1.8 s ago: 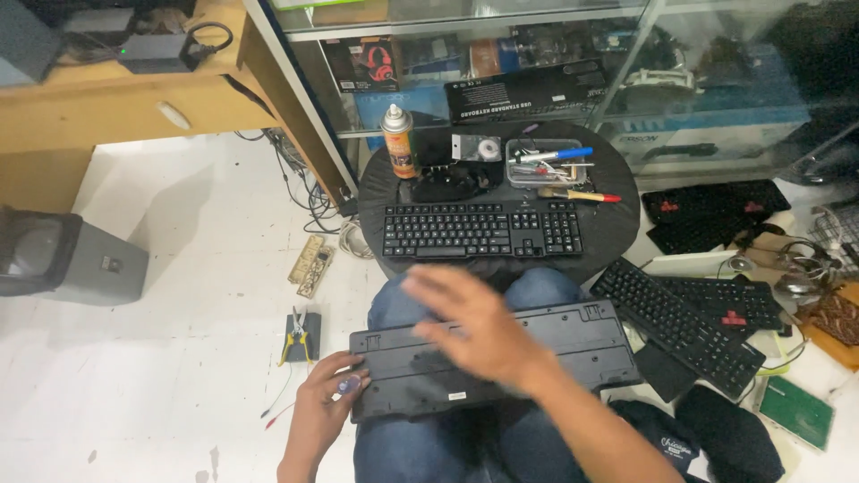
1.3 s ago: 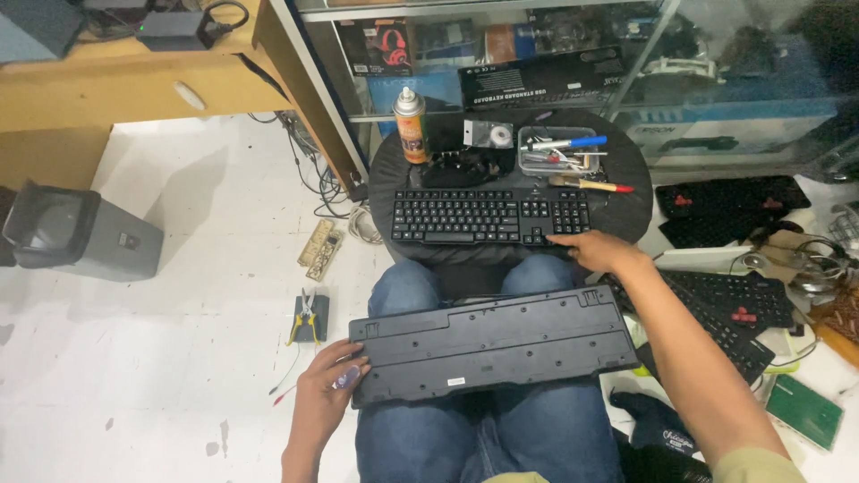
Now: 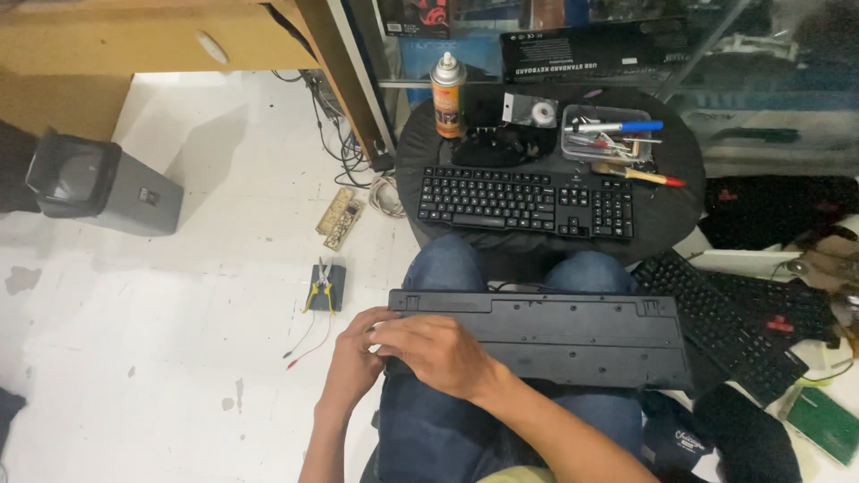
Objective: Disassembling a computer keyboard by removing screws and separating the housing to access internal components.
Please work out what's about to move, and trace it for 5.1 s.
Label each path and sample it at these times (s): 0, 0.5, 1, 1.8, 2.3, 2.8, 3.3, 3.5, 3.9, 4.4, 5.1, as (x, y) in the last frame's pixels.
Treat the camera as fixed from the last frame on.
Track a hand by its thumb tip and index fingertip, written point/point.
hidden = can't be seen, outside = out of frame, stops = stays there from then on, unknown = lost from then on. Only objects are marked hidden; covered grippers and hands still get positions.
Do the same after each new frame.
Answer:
screwdriver with clear purple handle and red collar: (376, 343) (373, 342) (380, 323) hidden hidden (380, 344) (387, 330) (382, 330) (389, 324) (380, 326) (387, 310)
left hand: (371, 355)/(398, 321) (378, 343)/(398, 323) (385, 342)/(398, 318) (376, 344)/(383, 349) (383, 337)/(400, 321) (389, 337)/(396, 320) (398, 346)/(397, 327) stops
right hand: (382, 348)/(376, 339) (384, 335)/(357, 332) (384, 323)/(364, 330) (391, 339)/(361, 324) (388, 325)/(371, 314) (386, 337)/(371, 329) (392, 326)/(375, 320) (386, 328)/(365, 320) (392, 315)/(377, 303) (385, 321)/(369, 308) (383, 317)/(375, 309)

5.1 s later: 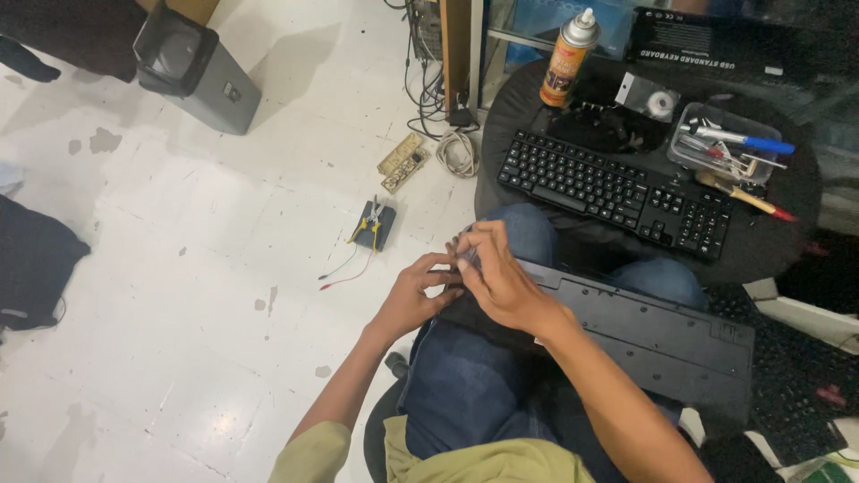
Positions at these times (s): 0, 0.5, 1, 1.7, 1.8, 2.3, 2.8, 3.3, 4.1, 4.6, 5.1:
screwdriver with clear purple handle and red collar: (468, 256) (462, 266) (463, 248) (499, 243) (506, 246) (711, 261) (650, 310) (559, 281) (549, 288) stops
left hand: (461, 292)/(467, 279) (463, 294)/(465, 278) (460, 286)/(465, 277) (478, 299)/(474, 269) (482, 292)/(481, 272) (568, 300)/(567, 299) (494, 259)/(498, 249) (483, 297)/(460, 256) (491, 293)/(461, 253) stops
right hand: (463, 262)/(457, 252) (455, 277)/(439, 246) (460, 261)/(453, 221) (501, 244)/(520, 194) (506, 245)/(527, 195) (718, 263)/(799, 236) (655, 316)/(719, 290) (557, 286)/(582, 248) (545, 295)/(554, 265) (539, 296)/(539, 289) (553, 297)/(546, 288)

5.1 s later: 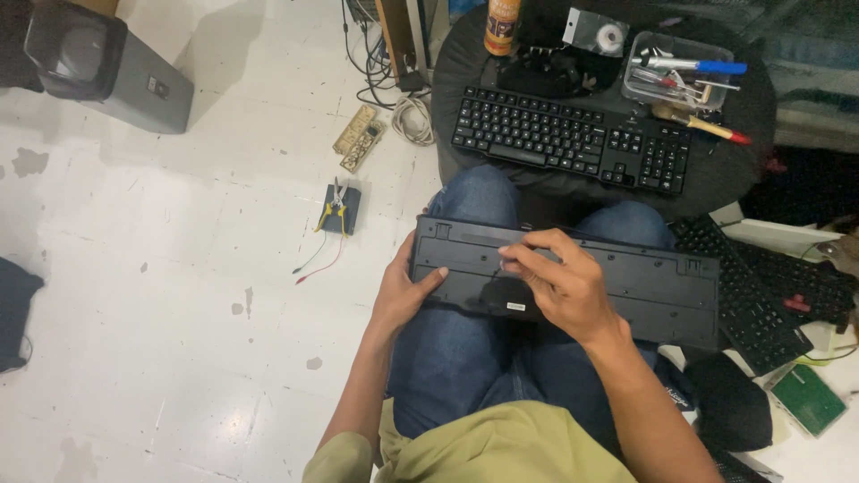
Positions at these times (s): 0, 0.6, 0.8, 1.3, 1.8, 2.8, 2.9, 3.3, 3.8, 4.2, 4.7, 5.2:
screwdriver with clear purple handle and red collar: (507, 260) (502, 262) (497, 272) (481, 273) (490, 264) (482, 268) (482, 268) (496, 259) (496, 263) (539, 255) (600, 244) (584, 252)
left hand: (454, 267)/(420, 225) (482, 276)/(492, 247) (502, 282)/(503, 277) (480, 268)/(495, 263) (480, 272)/(490, 273) (469, 265)/(461, 280) (469, 266)/(463, 277) (467, 270)/(484, 262) (475, 273)/(497, 265) (492, 278)/(495, 271) stops
right hand: (512, 262)/(503, 254) (506, 271)/(496, 248) (490, 280)/(489, 253) (514, 267)/(499, 255) (531, 269)/(514, 251) (522, 270)/(521, 247) (513, 277)/(514, 263) (502, 274)/(502, 257) (520, 269)/(510, 246) (510, 265)/(502, 247) (604, 243)/(628, 214) (588, 253)/(608, 226)

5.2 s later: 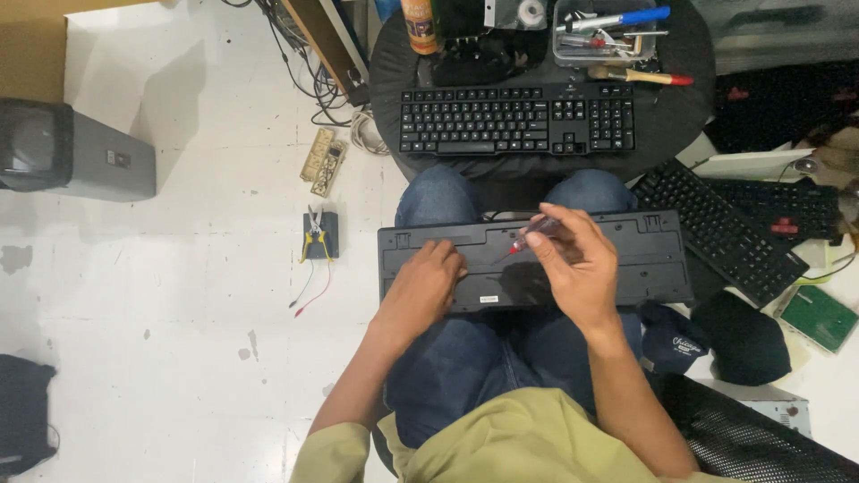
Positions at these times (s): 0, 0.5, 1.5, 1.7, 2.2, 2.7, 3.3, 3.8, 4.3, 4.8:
screwdriver with clear purple handle and red collar: (529, 235) (603, 232) (651, 244) (600, 254) (553, 251) (527, 261) (519, 261) (536, 264) stops
left hand: (461, 274)/(458, 271) (465, 263)/(467, 262) (530, 242)/(538, 229) (513, 237)/(521, 223) (487, 289)/(477, 222) (499, 314)/(481, 221) (503, 321)/(486, 219) (502, 322)/(485, 219) (503, 321)/(486, 219) (532, 275)/(551, 246)
right hand: (533, 235)/(545, 205) (623, 221)/(649, 193) (678, 232)/(704, 202) (621, 246)/(633, 215) (555, 252)/(558, 233) (520, 265)/(522, 246) (522, 267)/(516, 261) (543, 270)/(538, 273) (536, 271)/(526, 269) (534, 270)/(530, 260)

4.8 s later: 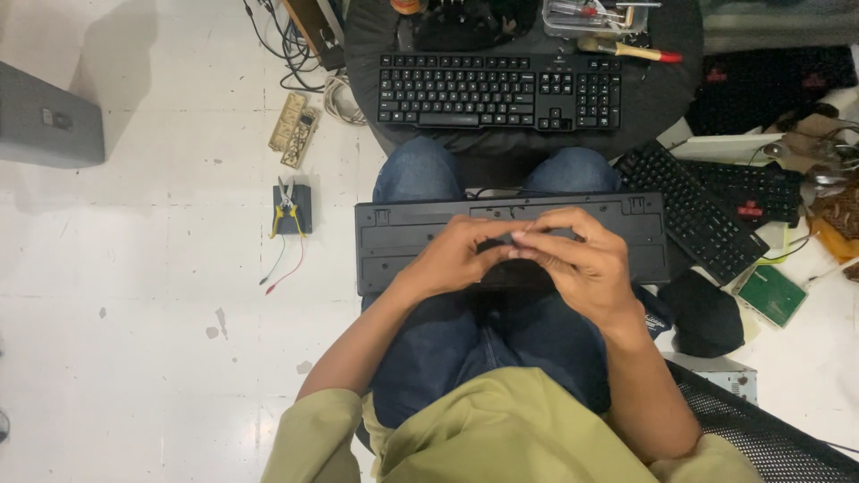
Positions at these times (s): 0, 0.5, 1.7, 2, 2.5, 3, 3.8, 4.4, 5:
screwdriver with clear purple handle and red collar: (517, 243) (527, 235) (520, 236) (523, 235) (522, 226) (533, 233) (555, 243) (604, 239) (630, 231)
left hand: (517, 252)/(538, 221) (533, 258)/(546, 216) (524, 254)/(539, 231) (523, 251)/(533, 228) (522, 251)/(527, 238) (501, 256)/(501, 252) (506, 244)/(504, 244) (505, 226)/(510, 224) (552, 271)/(550, 239)
right hand: (521, 246)/(517, 237) (527, 237)/(526, 227) (522, 242)/(518, 230) (526, 240)/(528, 226) (521, 238)/(517, 219) (534, 236)/(537, 217) (562, 252)/(578, 245) (634, 241)/(651, 209) (649, 230)/(666, 207)

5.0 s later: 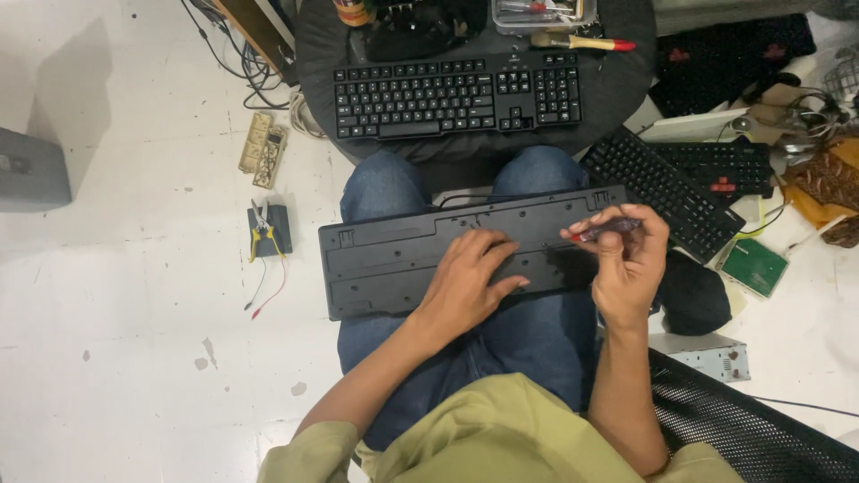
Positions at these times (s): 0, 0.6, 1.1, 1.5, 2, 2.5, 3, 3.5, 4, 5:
black keyboard with screw holes and white sticker: (481, 252) (476, 252) (474, 252) (476, 254) (473, 254) (472, 258) (473, 257) (471, 256) (468, 259) (464, 264)
screwdriver with clear purple handle and red collar: (595, 232) (579, 237) (559, 248) (558, 247) (562, 244) (566, 243) (562, 253) (563, 252) (548, 243) (580, 224)
left hand: (523, 278)/(518, 246) (520, 305)/(528, 252) (520, 301)/(528, 253) (521, 300)/(527, 254) (520, 299)/(527, 252) (518, 302)/(525, 255) (518, 301)/(525, 255) (519, 299)/(526, 255) (534, 287)/(528, 247) (577, 249)/(590, 234)
right hand: (612, 230)/(627, 205) (577, 231)/(589, 223) (608, 225)/(584, 249) (591, 218)/(573, 242) (606, 213)/(581, 233) (613, 210)/(587, 237) (615, 196)/(588, 234) (612, 216)/(571, 230) (552, 209)/(544, 223) (584, 232)/(582, 226)

